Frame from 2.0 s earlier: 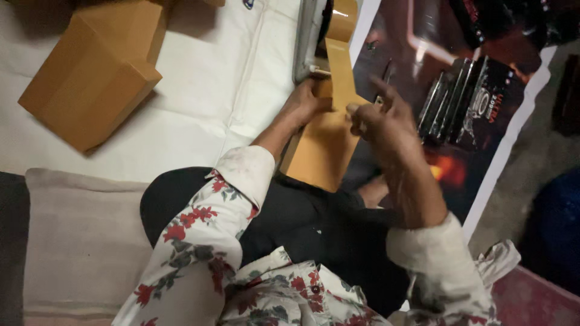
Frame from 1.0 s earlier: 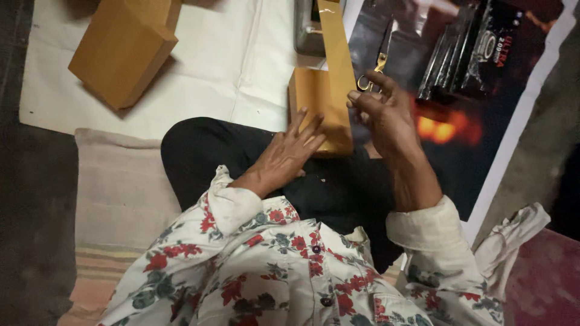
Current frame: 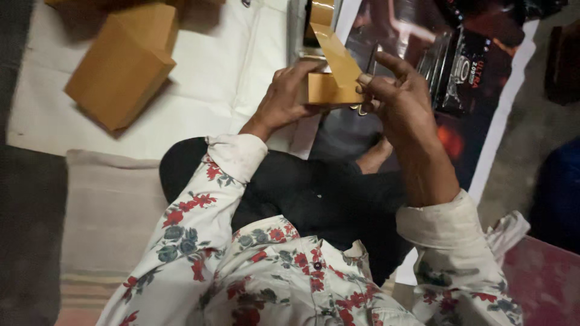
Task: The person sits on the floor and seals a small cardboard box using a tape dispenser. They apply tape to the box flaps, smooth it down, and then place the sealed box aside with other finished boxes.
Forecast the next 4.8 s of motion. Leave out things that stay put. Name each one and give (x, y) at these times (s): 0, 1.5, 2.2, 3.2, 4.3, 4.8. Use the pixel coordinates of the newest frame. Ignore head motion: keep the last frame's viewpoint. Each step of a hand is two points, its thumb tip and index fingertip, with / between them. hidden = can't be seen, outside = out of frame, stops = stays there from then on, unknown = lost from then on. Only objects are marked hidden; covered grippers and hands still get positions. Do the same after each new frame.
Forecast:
small brown cardboard box: (333, 90) (331, 101) (330, 103) stops
strip of brown packing tape: (338, 58) (328, 70) (328, 68) (326, 71) (325, 79) (325, 77)
left hand: (328, 111)/(321, 64) (317, 124)/(311, 89) (316, 126)/(311, 91) (317, 131)/(310, 98) stops
right hand: (365, 79)/(377, 55) (349, 101)/(364, 94) (350, 96)/(363, 91) (345, 105)/(361, 99) (340, 111)/(357, 108) (338, 112)/(362, 117)

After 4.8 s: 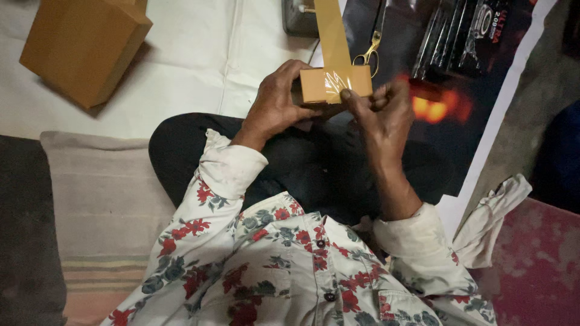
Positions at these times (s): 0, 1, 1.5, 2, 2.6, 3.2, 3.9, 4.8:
small brown cardboard box: (335, 86) (333, 89) (331, 88) (334, 90) (324, 98) (314, 133) (314, 117) (321, 103)
strip of brown packing tape: (333, 49) (336, 45) (335, 41) (332, 39) (327, 43) (320, 71) (324, 70) (326, 73)
left hand: (321, 112)/(311, 74) (319, 114)/(313, 76) (320, 114)/(313, 75) (318, 117)/(314, 77) (302, 50)/(317, 44) (295, 37)/(309, 27) (304, 67)/(297, 73) (298, 30)/(300, 44)
right hand: (348, 93)/(377, 100) (324, 115)/(377, 31) (332, 118)/(362, 38) (380, 62)/(338, 80) (337, 74)/(319, 79) (335, 114)/(320, 97) (335, 90)/(326, 72) (349, 61)/(337, 47)

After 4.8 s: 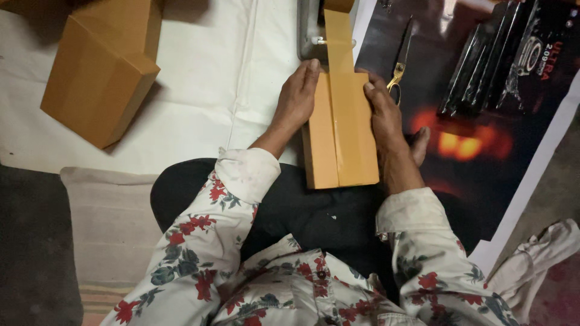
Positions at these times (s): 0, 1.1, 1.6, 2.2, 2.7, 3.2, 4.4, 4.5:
strip of brown packing tape: (344, 100) (343, 104) (343, 106) (343, 107) (343, 111) stops
left hand: (314, 63)/(318, 73) (314, 65)/(322, 78) (314, 66)/(322, 78) (315, 66)/(322, 76) (312, 70)/(316, 80) (315, 71)/(325, 80) (326, 73)/(327, 82) (331, 77)/(328, 82)

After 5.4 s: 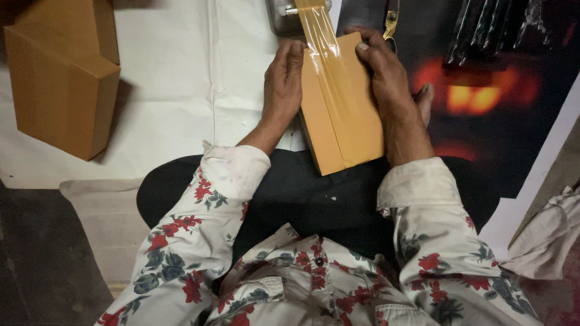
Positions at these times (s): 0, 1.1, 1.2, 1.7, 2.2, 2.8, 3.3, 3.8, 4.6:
small brown cardboard box: (340, 105) (341, 109) (340, 109) (338, 107) (338, 111) (344, 117) (342, 115) (346, 109) (352, 110)
left hand: (299, 44)/(311, 52) (311, 46)/(312, 57) (320, 52)/(310, 60) (314, 50)/(310, 54) (318, 50)/(309, 59) (305, 47)/(312, 63) (304, 50)/(312, 68) (303, 51)/(312, 64) (303, 50)/(313, 58)
right hand: (361, 50)/(348, 33) (352, 47)/(342, 47) (352, 48)/(345, 47) (387, 28)/(349, 35) (366, 40)/(356, 34) (349, 60)/(350, 61) (353, 53)/(347, 56) (357, 41)/(344, 44) (359, 45)/(346, 47)

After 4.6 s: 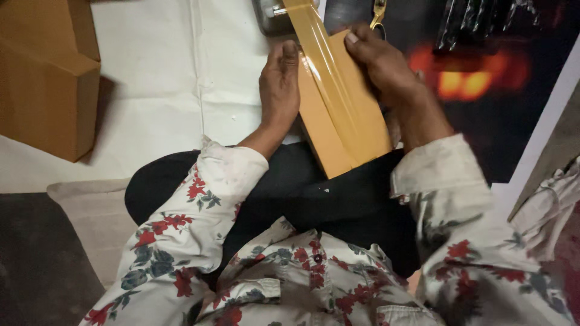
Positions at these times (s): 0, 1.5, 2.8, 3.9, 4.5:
left hand: (289, 46)/(300, 54) (304, 45)/(305, 61) (316, 47)/(309, 49) (311, 45)/(311, 55) (308, 46)/(308, 52)
right hand: (346, 38)/(334, 42) (354, 20)/(330, 41) (360, 154)/(382, 90) (349, 174)/(386, 86) (319, 81)/(392, 5)

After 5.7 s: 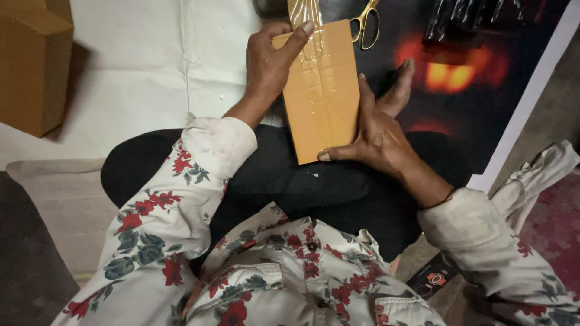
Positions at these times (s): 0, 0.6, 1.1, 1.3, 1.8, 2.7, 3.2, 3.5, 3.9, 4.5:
small brown cardboard box: (321, 92) (318, 90) (321, 91) (320, 90) (319, 99) (297, 90) (295, 97) (297, 102) (301, 102) (304, 93)
strip of brown packing tape: (317, 77) (314, 74) (317, 72) (315, 70) (313, 69) (293, 59) (290, 62) (294, 69) (297, 72) (303, 83)
left hand: (309, 25)/(305, 33) (307, 24)/(303, 32) (308, 28)/(300, 32) (306, 23)/(298, 29) outside outside outside outside/(287, 8) outside/(303, 10) (297, 3)/(290, 15)
right hand: (324, 161)/(358, 74) (328, 146)/(350, 71) (318, 79)/(340, 41) (305, 46)/(306, 33) (304, 38)/(300, 35) (289, 36)/(298, 27) (288, 39)/(285, 36) (288, 48)/(291, 49) (292, 55)/(293, 54) (296, 54)/(302, 58)

